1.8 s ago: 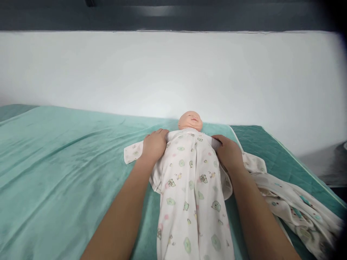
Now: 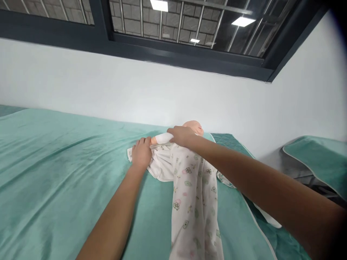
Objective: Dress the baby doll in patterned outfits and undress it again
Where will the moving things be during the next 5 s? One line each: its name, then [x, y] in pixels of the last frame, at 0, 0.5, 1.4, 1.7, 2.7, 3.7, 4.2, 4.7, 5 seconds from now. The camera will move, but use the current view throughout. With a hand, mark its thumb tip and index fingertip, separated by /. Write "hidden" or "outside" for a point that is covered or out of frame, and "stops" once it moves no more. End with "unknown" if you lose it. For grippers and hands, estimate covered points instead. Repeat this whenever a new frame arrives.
baby doll: [190, 153] [183, 152] [182, 150] [179, 148] [175, 146] [176, 148] [182, 144] stops
green and pink patterned baby pants: [194, 202] [194, 202] [194, 202] [194, 202] [194, 202] [194, 202] [178, 186] [181, 192] [183, 196]
green and pink patterned baby shirt: [163, 162] [159, 162] [206, 162] [208, 161] [207, 160] [218, 162] [218, 157] stops
left hand: [148, 146]/[152, 138] [152, 146]/[151, 138] [201, 146]/[200, 143] [202, 147]/[202, 144] [200, 140]/[201, 137] [203, 147]/[203, 141] [174, 138]/[175, 136] [176, 143]/[175, 145] [177, 147]/[177, 149]
right hand: [171, 140]/[170, 136] [181, 135]/[178, 131] [211, 147]/[210, 145] [214, 147]/[212, 147] [218, 146]/[215, 145] [229, 145]/[229, 139] [194, 151]/[192, 141] [186, 157]/[190, 140] [186, 158]/[189, 145]

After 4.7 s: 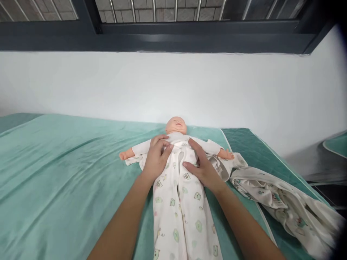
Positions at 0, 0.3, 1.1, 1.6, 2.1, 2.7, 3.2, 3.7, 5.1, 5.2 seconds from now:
green and pink patterned baby pants: [181, 201] [182, 206] [181, 210] [181, 209] [180, 201] [182, 200] [181, 209] [181, 208] [179, 216] [180, 218]
left hand: [171, 146]/[171, 148] [171, 152]/[173, 154] [167, 150]/[164, 158] [160, 145]/[155, 158] [169, 147]/[169, 145] [171, 151]/[168, 153] [164, 168]/[163, 174] [166, 166]/[167, 166] outside/[166, 232] outside/[166, 234]
right hand: [184, 163]/[189, 142] [184, 165]/[187, 148] [196, 160]/[199, 169] [200, 159]/[212, 172] [195, 161]/[198, 163] [196, 154]/[202, 160] [194, 170]/[208, 181] [194, 175]/[203, 184] outside/[196, 213] outside/[196, 218]

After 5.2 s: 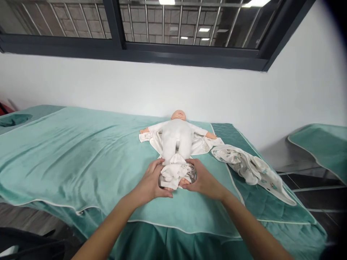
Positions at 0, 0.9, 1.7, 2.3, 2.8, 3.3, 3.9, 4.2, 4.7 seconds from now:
baby doll: [178, 134] [178, 134] [178, 134] [180, 139] [172, 131] [129, 131] [128, 127] stops
green and pink patterned baby pants: [177, 174] [182, 180] [172, 143] [152, 173] [152, 173] [152, 173] [151, 172] [157, 172] [161, 176]
green and pink patterned baby shirt: [198, 144] [198, 144] [198, 144] [198, 144] [198, 144] [198, 144] [180, 143] [195, 141] [184, 141]
left hand: [174, 193]/[169, 169] [155, 174]/[163, 163] [145, 104]/[140, 97] [169, 146]/[167, 144] [158, 124]/[163, 127] [117, 129]/[123, 135] [157, 156]/[158, 147] [164, 150]/[168, 140] [166, 148]/[165, 144]
right hand: [184, 184]/[186, 161] [191, 150]/[193, 166] [168, 74]/[174, 81] [180, 125]/[187, 117] [171, 112]/[178, 111] [135, 115]/[141, 112] [182, 136]/[183, 136] [182, 149]/[183, 149] [183, 143]/[184, 142]

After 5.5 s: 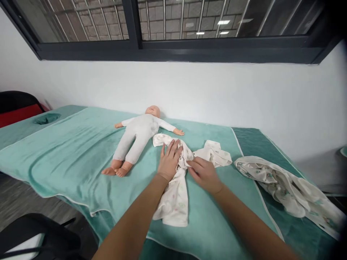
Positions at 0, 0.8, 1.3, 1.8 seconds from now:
green and pink patterned baby pants: [175, 189] [183, 161] [218, 158] [184, 194]
green and pink patterned baby shirt: [200, 154] [195, 143] [231, 160] [192, 189]
left hand: [178, 159]/[182, 148] [182, 137]/[188, 131] [213, 174]/[223, 158] [175, 186]/[178, 176]
right hand: [188, 167]/[184, 164] [200, 160]/[201, 158] unknown

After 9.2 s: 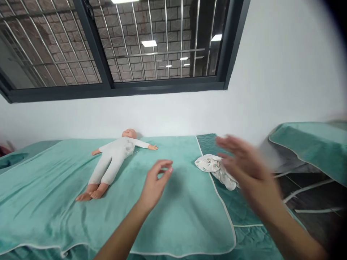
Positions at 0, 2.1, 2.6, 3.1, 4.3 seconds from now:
teal patterned baby pants: [228, 176] [218, 158] [208, 178] [234, 186] hidden
teal patterned baby shirt: [210, 165] [183, 173] [182, 170] [185, 172] [186, 171]
left hand: [171, 171]/[172, 166] [161, 157]/[163, 155] [165, 159]/[161, 154] [168, 160]/[166, 157] [171, 156]/[174, 157]
right hand: [220, 164]/[218, 146] [221, 147]/[225, 142] [203, 180]/[206, 173] [231, 172]/[235, 168] unknown

